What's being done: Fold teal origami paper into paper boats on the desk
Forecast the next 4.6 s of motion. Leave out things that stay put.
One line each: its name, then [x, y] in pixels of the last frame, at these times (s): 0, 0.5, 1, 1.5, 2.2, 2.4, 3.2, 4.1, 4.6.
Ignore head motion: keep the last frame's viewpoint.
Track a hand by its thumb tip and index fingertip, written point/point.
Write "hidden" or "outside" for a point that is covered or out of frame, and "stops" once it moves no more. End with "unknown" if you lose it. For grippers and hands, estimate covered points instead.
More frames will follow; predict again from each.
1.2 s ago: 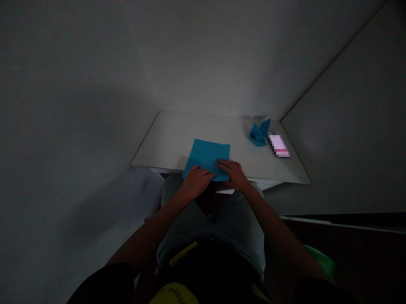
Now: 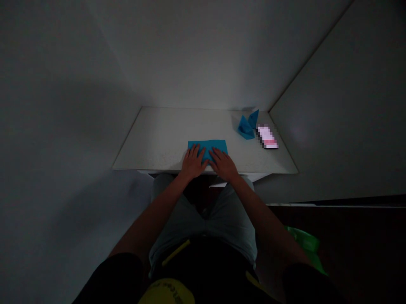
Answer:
teal origami paper sheet: [207, 152] [210, 156] [217, 161] [211, 161] stops
left hand: [208, 160]/[205, 148] [203, 163]/[201, 149] [198, 157]/[197, 161] [202, 160]/[205, 151] [203, 169]/[206, 162] [204, 167]/[205, 164] [202, 172]/[205, 164] [206, 169]/[212, 163] [201, 174]/[205, 159]
right hand: [210, 162]/[208, 151] [216, 173]/[219, 154] [233, 156]/[230, 155] [220, 158]/[215, 151] [215, 172]/[212, 160] [216, 168]/[211, 161] [218, 175]/[212, 161] [219, 162]/[213, 157] [223, 174]/[221, 159]

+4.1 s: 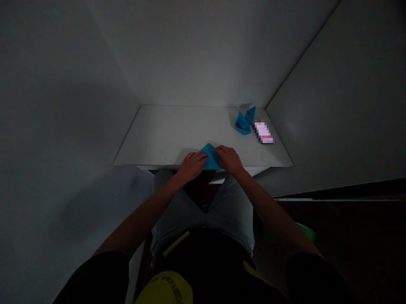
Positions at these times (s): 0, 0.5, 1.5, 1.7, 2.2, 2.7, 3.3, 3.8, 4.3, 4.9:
teal origami paper sheet: [210, 157] [210, 158] [208, 159] [208, 162] [208, 164] [208, 162] [209, 163] [209, 159] [208, 165] [207, 149]
left hand: [204, 164]/[210, 158] [200, 168]/[204, 155] [192, 157]/[196, 154] [190, 169]/[196, 160] [193, 163]/[194, 159] [193, 163]/[191, 152] [192, 161]/[199, 158] [194, 169]/[199, 159] [194, 166]/[198, 161] [195, 153]/[194, 153]
right hand: [217, 157]/[211, 152] [221, 168]/[219, 155] [221, 158]/[216, 154] [223, 167]/[217, 159] [222, 162]/[219, 160] [220, 159]/[219, 151] [227, 159]/[220, 156] [196, 172]/[196, 155] [219, 169]/[217, 158] [221, 152]/[222, 151]

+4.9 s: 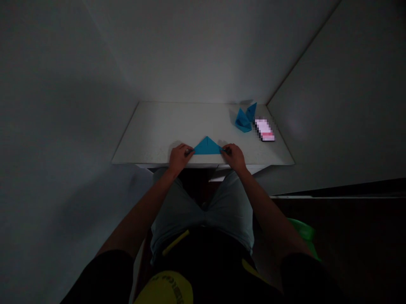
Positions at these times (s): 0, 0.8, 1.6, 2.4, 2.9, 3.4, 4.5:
teal origami paper sheet: [207, 147] [207, 155] [207, 154] [206, 150] [211, 153] [209, 151] [204, 155]
left hand: [195, 151]/[193, 151] [197, 162]/[196, 162] [203, 164]/[201, 153] [210, 154]/[210, 152] [206, 149]/[210, 146] [200, 150]/[204, 146] [197, 152]/[204, 146]
right hand: [221, 150]/[221, 149] [220, 163]/[219, 159] [220, 159]/[219, 157] [209, 146]/[206, 144] [214, 143]/[208, 133] [221, 151]/[216, 148] [212, 155]/[205, 148]

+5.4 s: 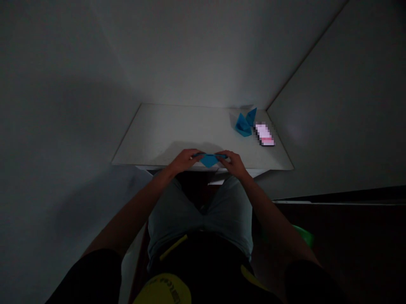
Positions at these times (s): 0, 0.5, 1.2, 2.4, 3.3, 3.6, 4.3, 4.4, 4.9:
teal origami paper sheet: [209, 159] [205, 156] [207, 158] [213, 147] [212, 152] [212, 153] [211, 149] [210, 148] [207, 142]
left hand: [202, 157]/[205, 157] [193, 151]/[199, 151] [203, 159]/[206, 153] [209, 154]/[211, 150] [207, 155]/[206, 153] [209, 155]/[206, 153] [205, 146]/[205, 149] [204, 145]/[204, 148] [196, 138]/[193, 143]
right hand: [217, 158]/[214, 156] [218, 153]/[214, 154] [213, 154]/[212, 153] [214, 149]/[216, 146] [217, 152]/[212, 146] [216, 152]/[213, 150] [218, 145]/[216, 149] [218, 145]/[217, 149] [220, 143]/[221, 148]

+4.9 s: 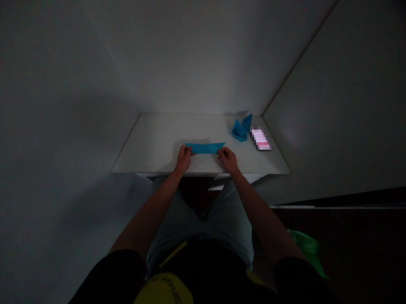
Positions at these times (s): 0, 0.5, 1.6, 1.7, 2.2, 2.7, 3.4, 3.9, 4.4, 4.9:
teal origami paper sheet: [205, 149] [207, 152] [202, 155] [202, 154] [203, 155] [238, 138] [237, 140] [227, 135] [204, 148] [205, 156]
left hand: [193, 145]/[191, 149] [202, 154]/[198, 150] [200, 151]/[196, 157] [196, 147]/[194, 155] [190, 145]/[191, 152] [193, 146]/[194, 146] [198, 150]/[198, 152] [201, 150]/[198, 149] [201, 151]/[201, 151] [200, 153]/[200, 158]
right hand: [218, 149]/[218, 153] [212, 157]/[215, 159] [210, 158]/[211, 160] [210, 157]/[212, 160] [214, 166]/[213, 161] [247, 149]/[244, 148] [243, 157]/[243, 157] [229, 148]/[227, 142] [205, 160]/[206, 153] [207, 157]/[209, 156]

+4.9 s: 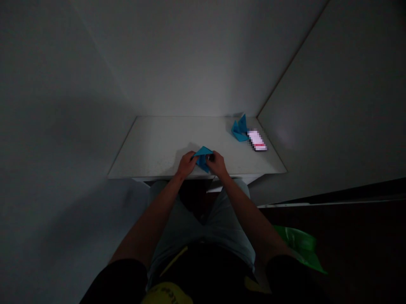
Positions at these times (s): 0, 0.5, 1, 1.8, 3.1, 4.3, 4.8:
left hand: [198, 155]/[198, 161] [205, 160]/[201, 152] [210, 157]/[208, 146] [202, 150]/[200, 145] [201, 151]/[204, 148] [201, 153]/[200, 154] [203, 148]/[199, 150]

